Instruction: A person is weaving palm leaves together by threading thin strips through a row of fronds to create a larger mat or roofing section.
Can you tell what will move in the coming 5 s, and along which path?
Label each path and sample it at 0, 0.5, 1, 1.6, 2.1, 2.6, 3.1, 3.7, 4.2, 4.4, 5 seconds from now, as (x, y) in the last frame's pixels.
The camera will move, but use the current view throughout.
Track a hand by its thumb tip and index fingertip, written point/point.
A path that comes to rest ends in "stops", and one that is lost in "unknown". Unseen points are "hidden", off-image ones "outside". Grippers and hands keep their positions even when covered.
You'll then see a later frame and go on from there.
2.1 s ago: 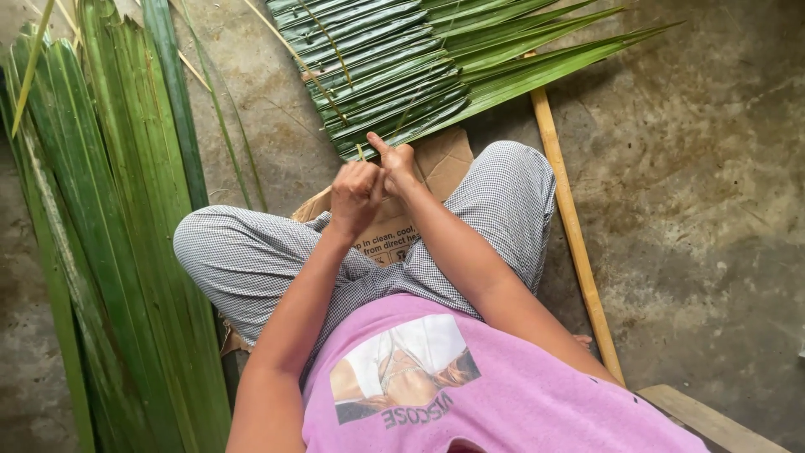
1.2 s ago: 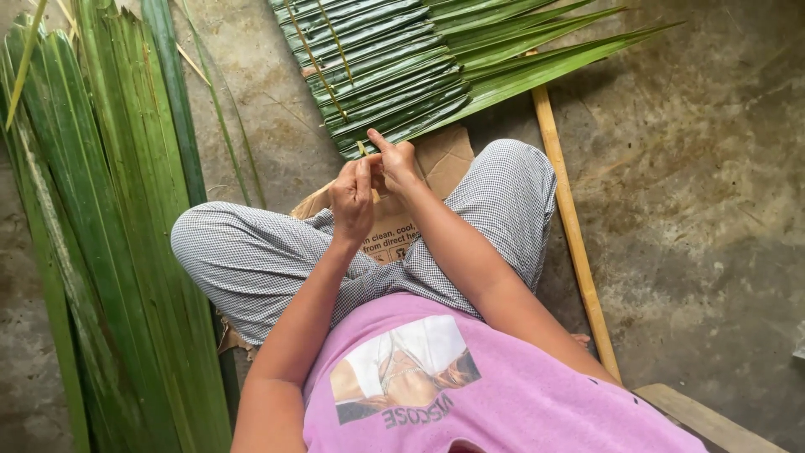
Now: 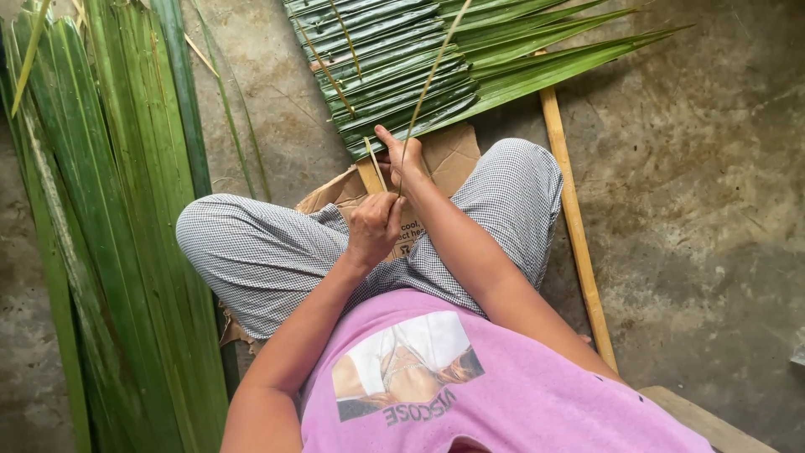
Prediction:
long thin stitching strip: (421, 98) (403, 141) (422, 98) (403, 82) (368, 90) (521, 189) stops
short thin stitching strip: (351, 50) (351, 50) (351, 50) (356, 55) (368, 62) (362, 65) (359, 64) (368, 51) stops
left hand: (404, 197)/(401, 207) (400, 193)/(400, 201) (410, 196)/(416, 182) (389, 188)/(398, 183) (391, 186)/(397, 174) (328, 147)/(340, 139) (327, 139)/(333, 133) (365, 103)/(370, 79) (370, 107)/(382, 82) (368, 103)/(382, 87) (343, 108)/(340, 90)
right hand: (377, 124)/(388, 140) (381, 134)/(395, 144) (349, 102)/(327, 84) (337, 86)/(349, 84) (402, 80)/(402, 84) (392, 80)/(389, 74) (386, 90)/(385, 86) (378, 99)/(379, 95) (379, 98)/(378, 87) (379, 98)/(378, 92) (378, 99)/(379, 96)

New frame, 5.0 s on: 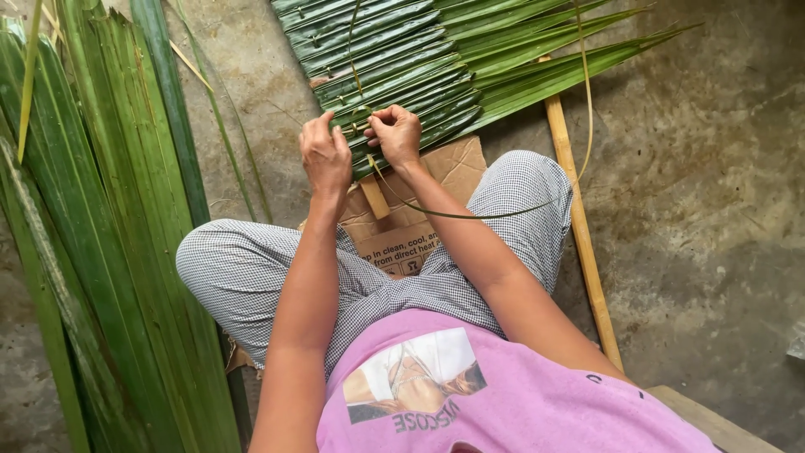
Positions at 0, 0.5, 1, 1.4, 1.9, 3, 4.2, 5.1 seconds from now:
short thin stitching strip: (356, 76) (353, 80) (349, 79) (345, 73) (349, 76) (352, 78) (347, 81) (346, 119)
left hand: (337, 130)/(334, 113) (328, 140)/(327, 132) (333, 132)/(331, 131) (336, 123)/(335, 124) (342, 125)/(346, 121) (347, 125)/(343, 111) (345, 129)/(333, 134) (335, 139)/(335, 145)
right hand: (371, 119)/(372, 116) (367, 124)/(368, 120) (366, 128)/(369, 123) (362, 126)/(364, 120) (362, 128)/(363, 121) (355, 132)/(358, 128) (352, 146)/(352, 138) (361, 124)/(366, 126)

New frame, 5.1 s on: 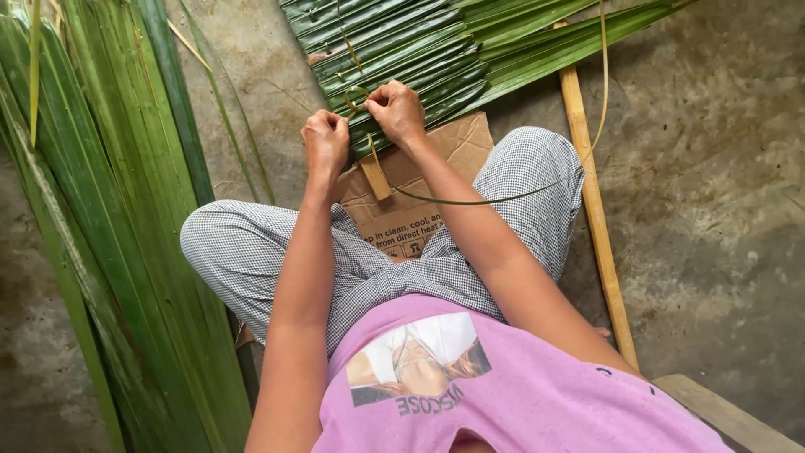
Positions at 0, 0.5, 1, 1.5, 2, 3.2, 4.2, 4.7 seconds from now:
stitched palm leaf panel on a bamboo slat: (423, 52) (423, 52) (423, 52) (423, 52) (423, 52) (423, 52) (408, 62) (406, 58)
long thin stitching strip: (526, 194) (526, 194) (526, 194) (470, 126) (448, 116) (508, 139) stops
short thin stitching strip: (352, 98) (355, 102) (344, 117) stops
left hand: (341, 120)/(342, 126) (342, 132)/(332, 133) (404, 199)/(409, 176) (395, 189)/(402, 176) (423, 213)/(431, 205) (314, 177)/(317, 146) (310, 151)/(308, 146) (200, 214)/(181, 218)
right hand: (368, 104)/(373, 106) (385, 113)/(369, 107) (399, 127)/(352, 122) (360, 170)/(351, 121) (357, 170)/(351, 122) (419, 121)/(415, 103) (374, 195)/(387, 186) (371, 188)/(385, 176)

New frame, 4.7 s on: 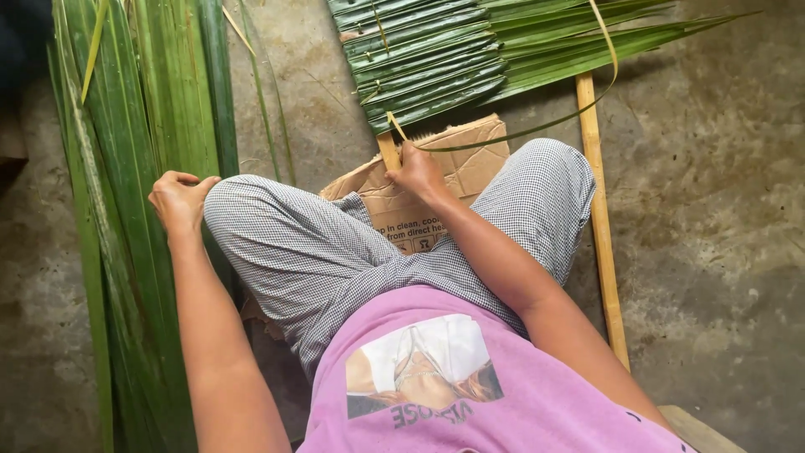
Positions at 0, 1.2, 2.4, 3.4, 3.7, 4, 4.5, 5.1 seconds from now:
pair of long green palm leaves: (189, 138) (164, 145) (170, 153) (164, 198) (138, 219) (143, 228) (207, 177) (245, 139)
left hand: (215, 181)/(196, 182) (190, 170)/(158, 169) (189, 166)/(169, 162) (167, 198)/(177, 177) (139, 222)/(153, 204) (155, 224)/(173, 216) (239, 171)/(253, 157) (288, 116)/(296, 107)
right hand: (387, 177)/(402, 167) (392, 171)/(404, 170) (393, 174)/(403, 171) (385, 158)/(401, 152) (379, 164)/(389, 160) (357, 178)/(354, 167) (395, 142)/(388, 142) (421, 114)/(424, 115)

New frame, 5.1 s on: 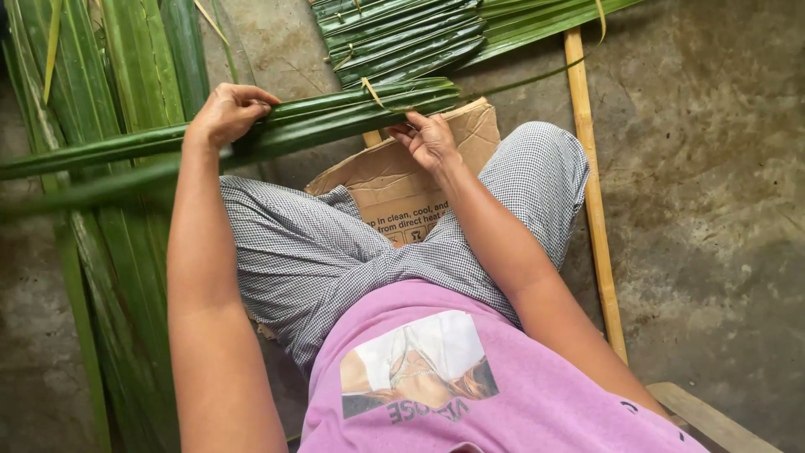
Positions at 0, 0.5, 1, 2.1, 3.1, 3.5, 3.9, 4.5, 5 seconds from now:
pair of long green palm leaves: (226, 138) (231, 147) (231, 142) (244, 152) (266, 152) (268, 151) (270, 151) (269, 153) (264, 149)
left hand: (270, 113)/(278, 102) (314, 133)/(300, 110) (319, 119)/(308, 98) (340, 126)/(331, 104) (364, 127)/(353, 106) (366, 127)/(348, 103) (371, 125)/(326, 54) (375, 126)/(322, 50) (330, 113)/(326, 102)
right hand: (407, 105)/(410, 106) (401, 119)/(400, 114) (389, 129)/(400, 122) (386, 124)/(398, 121) (388, 98)/(387, 108) (389, 102)/(387, 111) (391, 105)/(386, 112) (399, 95)/(388, 111) (395, 94)/(397, 124)

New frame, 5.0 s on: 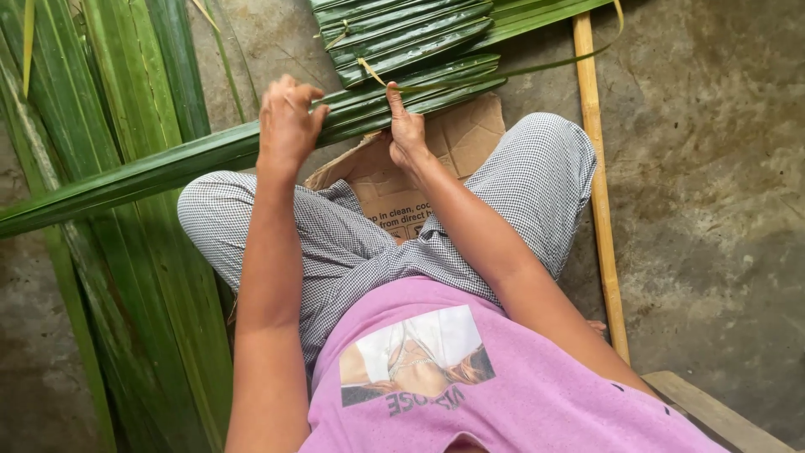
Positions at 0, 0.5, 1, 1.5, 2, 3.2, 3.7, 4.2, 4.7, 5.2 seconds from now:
pair of long green palm leaves: (258, 145) (258, 143) (260, 157) (269, 125) (316, 100) (464, 80) (466, 84) (466, 85) (469, 86) (472, 103)
left hand: (324, 108)/(320, 96) (328, 113)/(324, 123) (380, 101)/(344, 124) (365, 100)/(367, 109) (364, 90)/(362, 97) (354, 99)/(357, 102) (357, 104)/(361, 105) (332, 87)/(354, 97) (322, 64)/(343, 71) (325, 61)/(339, 78)
right hand: (390, 88)/(392, 117) (390, 89)/(384, 113) (395, 93)/(394, 105) (388, 84)/(388, 105) (430, 82)/(389, 95) (445, 79)/(442, 85) (430, 79)/(425, 89) (431, 82)/(426, 85) (433, 85)/(432, 82) (440, 93)/(436, 109)

